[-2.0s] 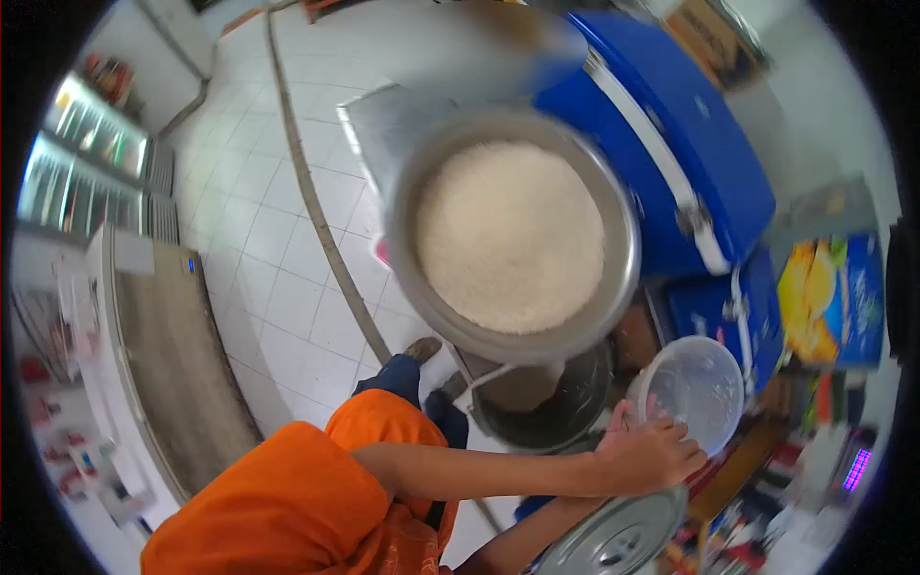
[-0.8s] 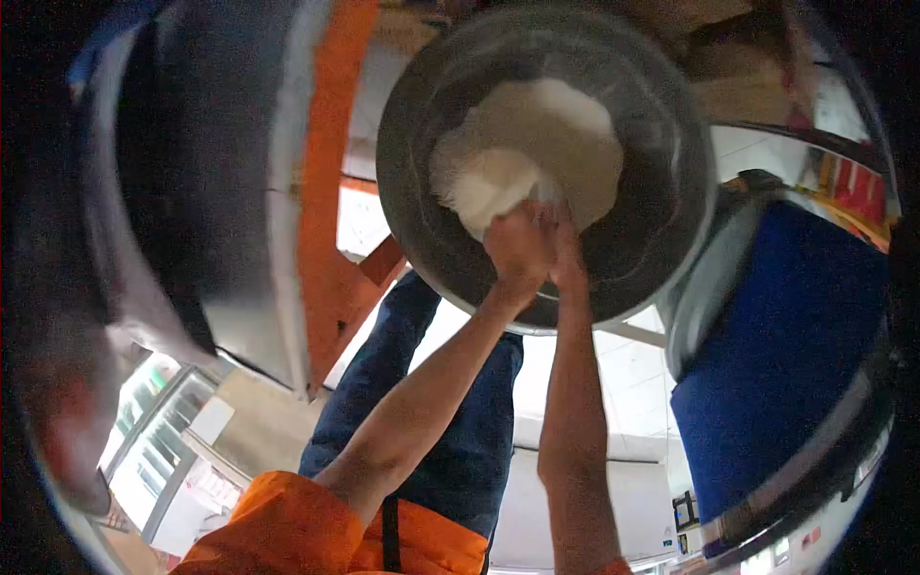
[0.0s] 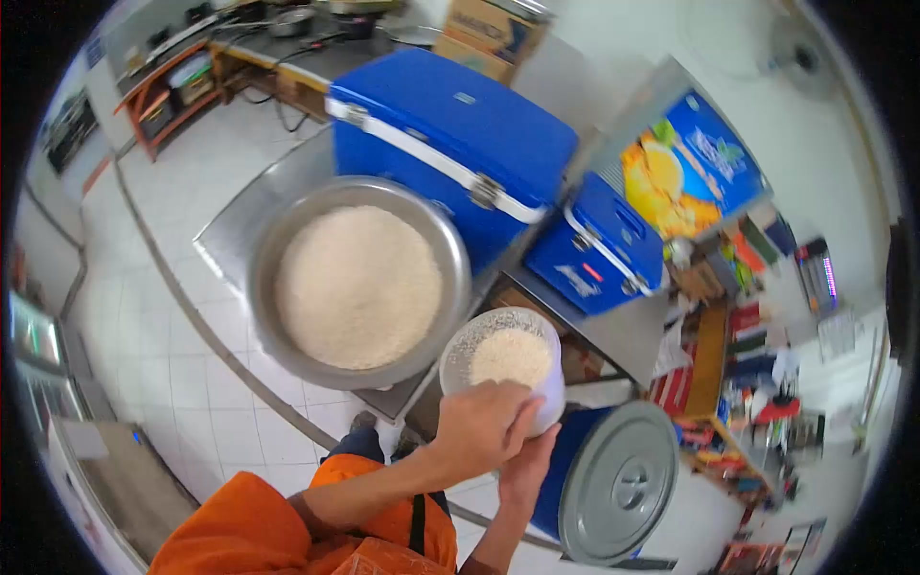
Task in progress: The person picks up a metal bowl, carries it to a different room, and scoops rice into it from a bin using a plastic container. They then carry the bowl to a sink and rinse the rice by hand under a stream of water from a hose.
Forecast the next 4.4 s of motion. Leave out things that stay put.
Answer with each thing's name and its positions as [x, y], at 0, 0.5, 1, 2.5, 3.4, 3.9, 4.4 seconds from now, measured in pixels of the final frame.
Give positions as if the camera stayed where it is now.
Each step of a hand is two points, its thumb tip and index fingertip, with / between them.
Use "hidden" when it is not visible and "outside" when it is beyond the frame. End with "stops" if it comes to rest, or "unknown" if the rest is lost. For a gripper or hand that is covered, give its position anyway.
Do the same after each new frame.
clear plastic container: [502, 368] [396, 306] [362, 297] [511, 371] [446, 414] [526, 417] [418, 301]
left hand: [531, 400]/[522, 397] [356, 276]/[369, 292] [335, 265]/[347, 278] [429, 444]/[424, 440] [430, 434]/[423, 422] [509, 460]/[522, 446] [378, 292]/[389, 303]
right hand: [557, 426]/[536, 398] [416, 348]/[459, 317] [386, 344]/[438, 315] [516, 386]/[527, 392] [452, 426]/[464, 424] [528, 445]/[541, 436] [444, 359]/[505, 312]

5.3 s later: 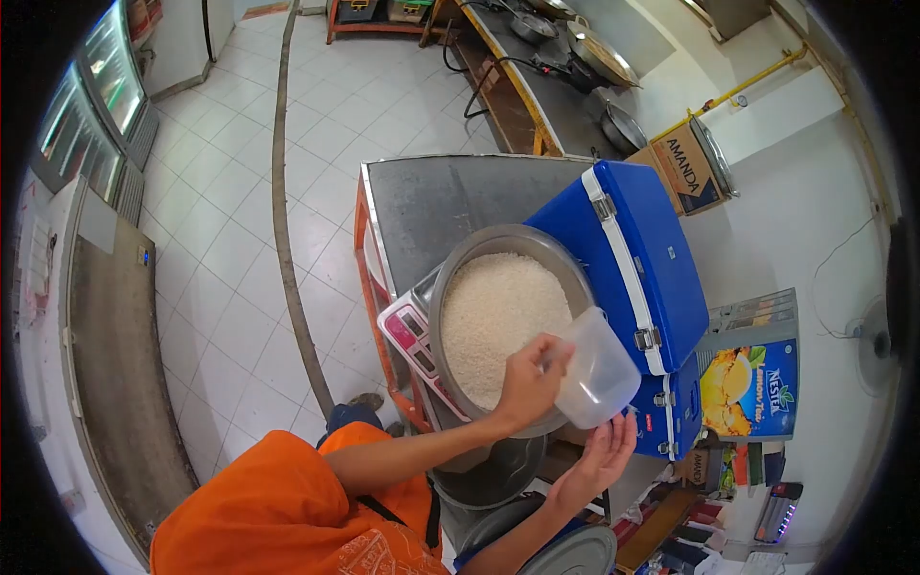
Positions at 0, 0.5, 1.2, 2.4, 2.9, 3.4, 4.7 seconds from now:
clear plastic container: [591, 369] [560, 328] [607, 457] [511, 473] [636, 416] [618, 378] [504, 455]
left hand: [561, 343]/[561, 349] [506, 315]/[516, 330] [586, 497]/[597, 491] [477, 467]/[480, 457] [461, 476]/[451, 464] outside [539, 321]/[538, 322]
right hand: [604, 426]/[629, 412] [602, 433]/[629, 420] [599, 498]/[594, 474] [512, 488]/[516, 495] [609, 445]/[666, 450] [602, 398]/[655, 406] [511, 475]/[534, 494]

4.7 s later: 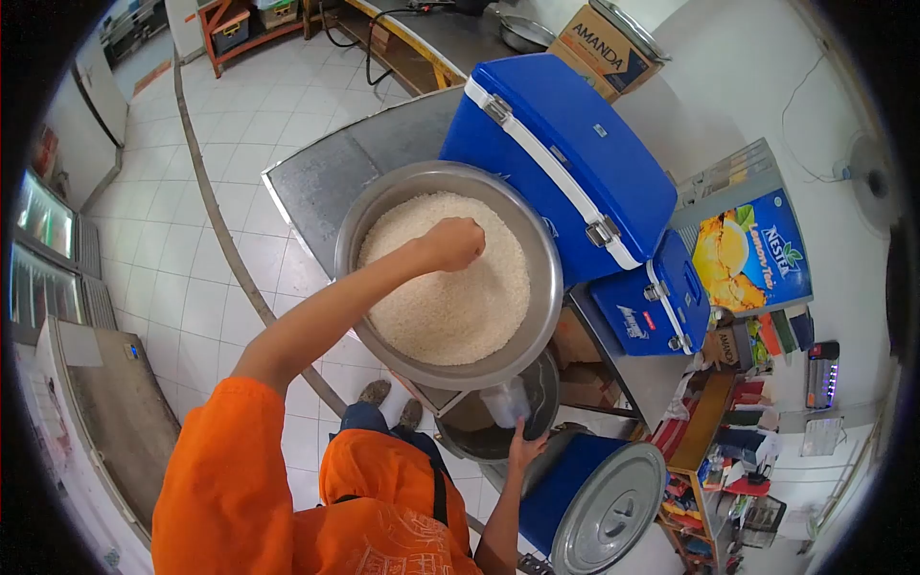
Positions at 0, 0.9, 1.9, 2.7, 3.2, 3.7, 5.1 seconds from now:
round gray bin lid: [611, 509] [611, 509] [611, 509] [611, 509] [611, 509] [608, 494] [513, 399]
left hand: [467, 254]/[468, 256] [486, 242]/[482, 246] [298, 414]/[297, 413] [323, 335]/[327, 334] [377, 287]/[380, 275] [410, 305]/[403, 302] [348, 275]/[340, 287]
right hand: [518, 421]/[551, 432] [465, 474]/[492, 482] [469, 461]/[479, 464] [483, 502]/[473, 503] outside/[550, 553] [569, 551]/[573, 550] [568, 344]/[555, 341]

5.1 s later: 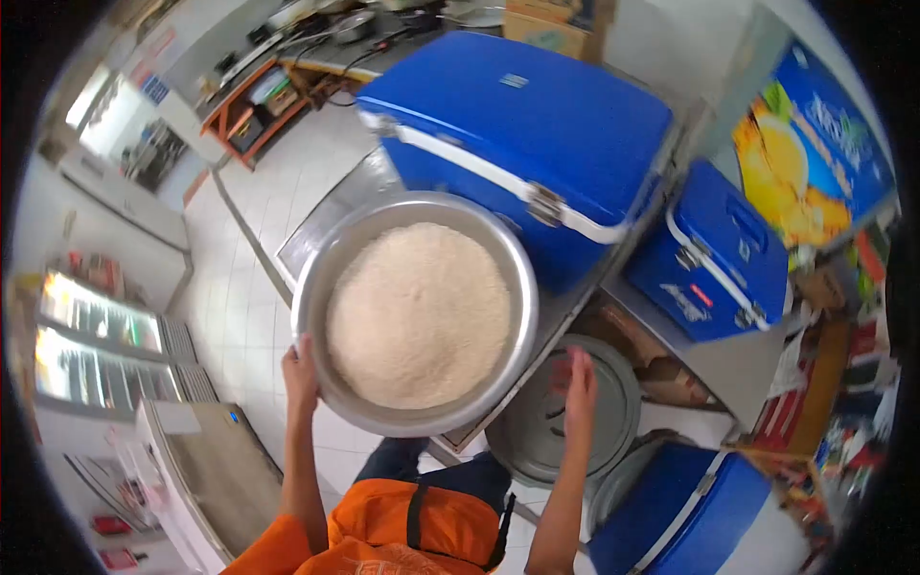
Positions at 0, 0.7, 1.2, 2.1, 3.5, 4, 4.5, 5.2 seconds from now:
large metal bowl of rice: [417, 313] [274, 336] [218, 265] [181, 176] [158, 152] [153, 143] [160, 127] [170, 119]
left hand: [305, 335]/[314, 345] [179, 329]/[189, 340] [158, 285]/[162, 290] [145, 188]/[147, 190] [139, 157]/[141, 159] [137, 147]/[139, 149] [145, 130]/[146, 131] [156, 123]/[157, 124]
right hand: [574, 359]/[567, 356] [273, 307]/[281, 308] [211, 207]/[214, 207] [177, 140]/[179, 139] [161, 130]/[162, 130] [155, 124]/[156, 124] [161, 112]/[162, 112] [168, 103]/[170, 103]

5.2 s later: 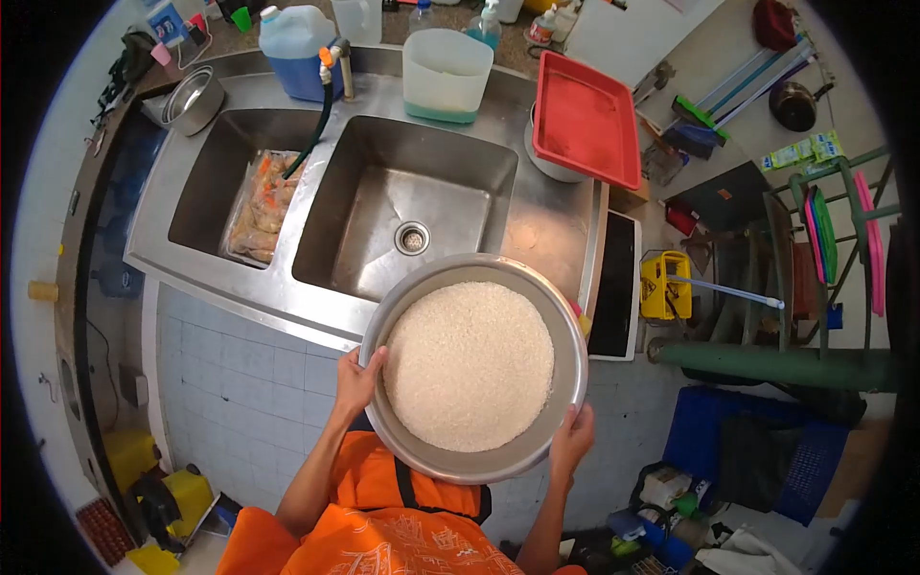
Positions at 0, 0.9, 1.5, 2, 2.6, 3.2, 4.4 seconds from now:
left hand: [383, 351]/[383, 358] [384, 341]/[382, 356] [384, 342]/[385, 352] [384, 342]/[386, 350] [384, 342]/[385, 351] [384, 341]/[385, 352] [385, 343]/[381, 339]
right hand: [576, 405]/[580, 402] [473, 305]/[476, 302] [501, 253]/[503, 245] [494, 332]/[494, 326] [495, 331]/[495, 329] [452, 370]/[466, 336] [512, 371]/[508, 364]

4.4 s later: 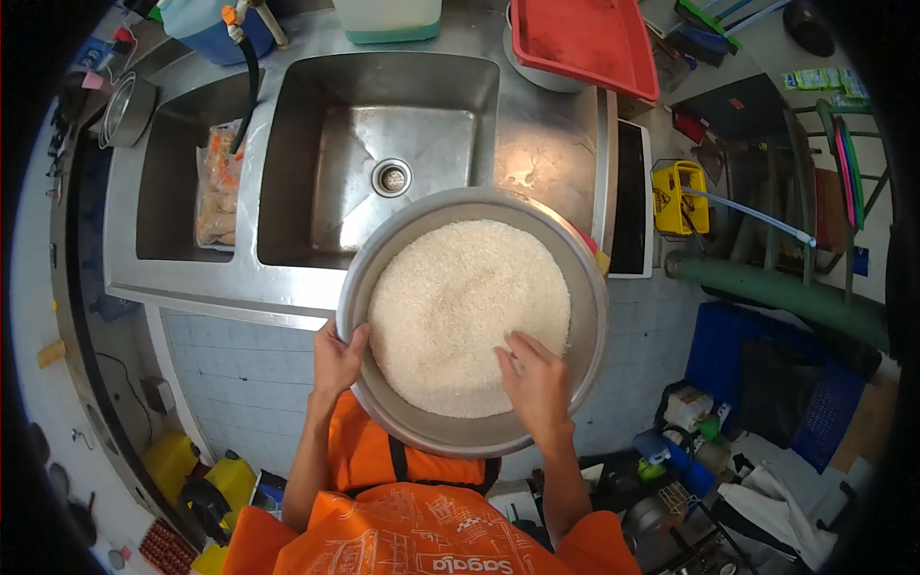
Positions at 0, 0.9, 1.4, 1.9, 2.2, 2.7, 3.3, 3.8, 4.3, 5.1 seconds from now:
large metal bowl of rice: [471, 321] [449, 287] [395, 177] [398, 189] [392, 179] [395, 178] [395, 178] [395, 178] [394, 177] [367, 161]
dark green faucet hose: [252, 98] [252, 98] [252, 98] [252, 98] [252, 98] [239, 79] [290, 87] [289, 102] stops
left hand: [365, 327]/[361, 321] [316, 246]/[320, 248] [272, 174]/[279, 197] [313, 201]/[317, 225] [235, 120]/[233, 109] [244, 115]/[237, 128] [321, 98]/[326, 114] [315, 102]/[330, 118] [337, 191]/[309, 195] [222, 161]/[206, 157]
right hand: [517, 348]/[512, 341] [563, 263]/[580, 264] [452, 86]/[471, 93] [436, 113]/[448, 110] [428, 119]/[434, 118] [363, 208]/[365, 207] [392, 177]/[393, 174] [365, 168]/[361, 164] [371, 163]/[371, 165] [396, 193]/[398, 195]

